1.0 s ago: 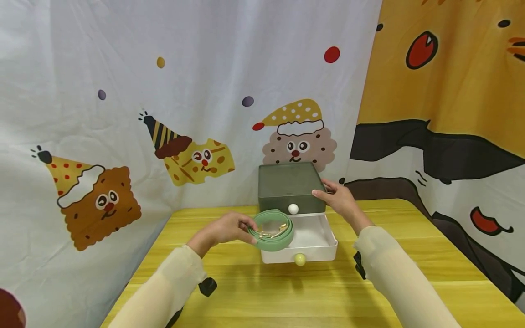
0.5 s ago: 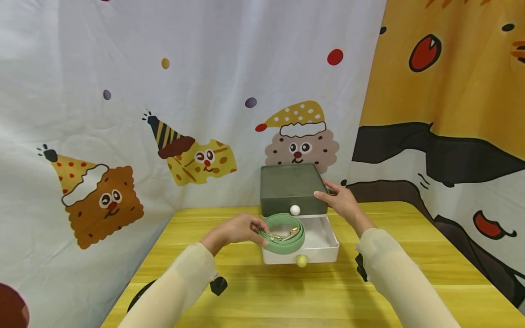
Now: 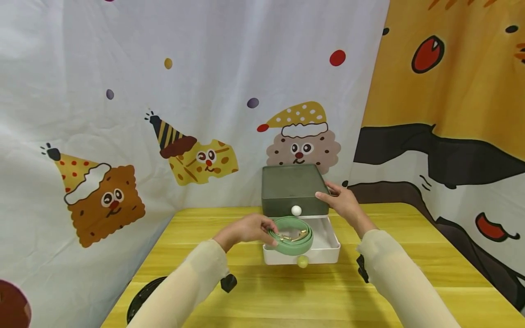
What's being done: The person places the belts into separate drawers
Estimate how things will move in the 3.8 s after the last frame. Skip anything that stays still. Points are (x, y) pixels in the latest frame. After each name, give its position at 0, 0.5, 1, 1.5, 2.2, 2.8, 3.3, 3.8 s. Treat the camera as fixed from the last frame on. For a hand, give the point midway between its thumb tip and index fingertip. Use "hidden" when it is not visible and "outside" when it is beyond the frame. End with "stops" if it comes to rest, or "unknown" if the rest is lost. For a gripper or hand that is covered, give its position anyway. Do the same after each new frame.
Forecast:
left hand: (279, 243) (285, 242) (288, 240) (285, 232) (284, 226) (285, 224) (289, 226) (294, 233)

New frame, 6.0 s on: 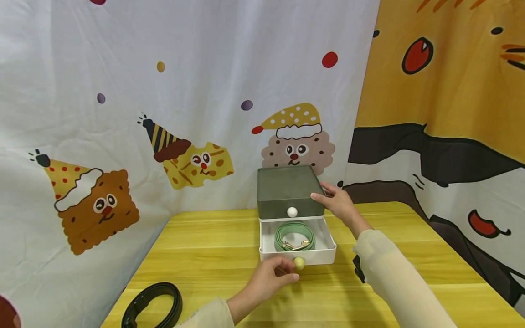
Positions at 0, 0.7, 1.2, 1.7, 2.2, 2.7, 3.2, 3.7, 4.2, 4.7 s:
white drawer with yellow knob: (298, 250) (298, 250) (298, 250) (298, 250) (298, 250) (298, 248) (297, 244) (296, 241) (295, 238) (294, 235)
left hand: (299, 274) (299, 270) (301, 269) (303, 267) (302, 266) (303, 265) (301, 259) (299, 253) (299, 250) (298, 246)

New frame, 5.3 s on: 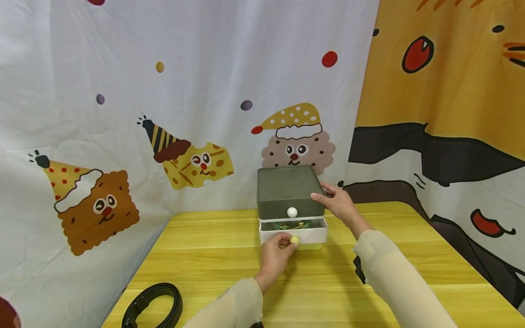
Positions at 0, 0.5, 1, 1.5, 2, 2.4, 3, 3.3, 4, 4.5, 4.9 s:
left hand: (297, 244) (297, 242) (297, 241) (297, 239) (296, 238) (296, 237) (295, 235) (295, 234) (295, 233) (291, 237) (289, 240)

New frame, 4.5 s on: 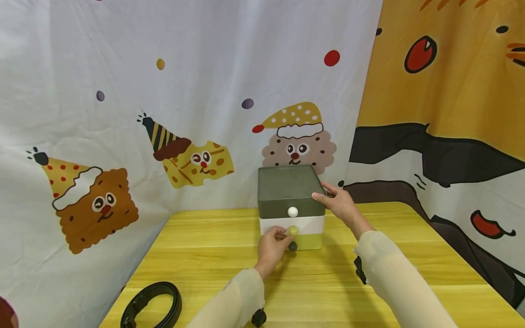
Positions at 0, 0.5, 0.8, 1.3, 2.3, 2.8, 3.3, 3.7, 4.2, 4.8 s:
left hand: (291, 237) (289, 239) (289, 241) (291, 245) (295, 248) (295, 248) (295, 248) (295, 248) (297, 252) (298, 257)

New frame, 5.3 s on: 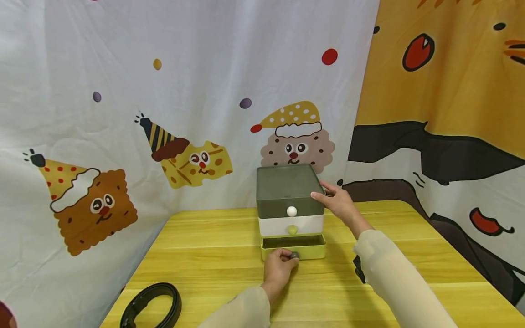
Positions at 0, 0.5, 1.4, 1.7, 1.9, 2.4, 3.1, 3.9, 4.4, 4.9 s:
yellow-green drawer with gray knob: (294, 248) (294, 250) (296, 253) (296, 254) (296, 254) (296, 255) stops
left hand: (298, 260) (299, 263) (301, 270) (301, 272) (301, 272) (301, 275) (301, 278) (302, 280) (299, 281) (289, 274)

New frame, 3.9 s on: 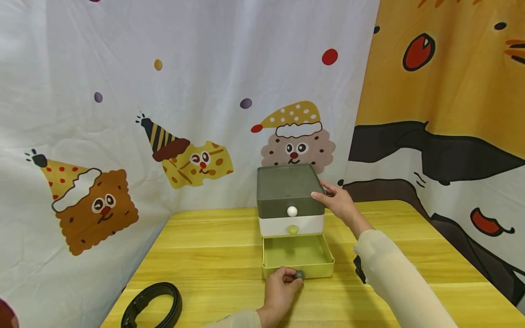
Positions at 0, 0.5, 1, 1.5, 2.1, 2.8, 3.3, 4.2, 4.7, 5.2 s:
left hand: (303, 280) (299, 281) (289, 274) (276, 258) (260, 246) (222, 237) (201, 237) (168, 253) (158, 265) (157, 276)

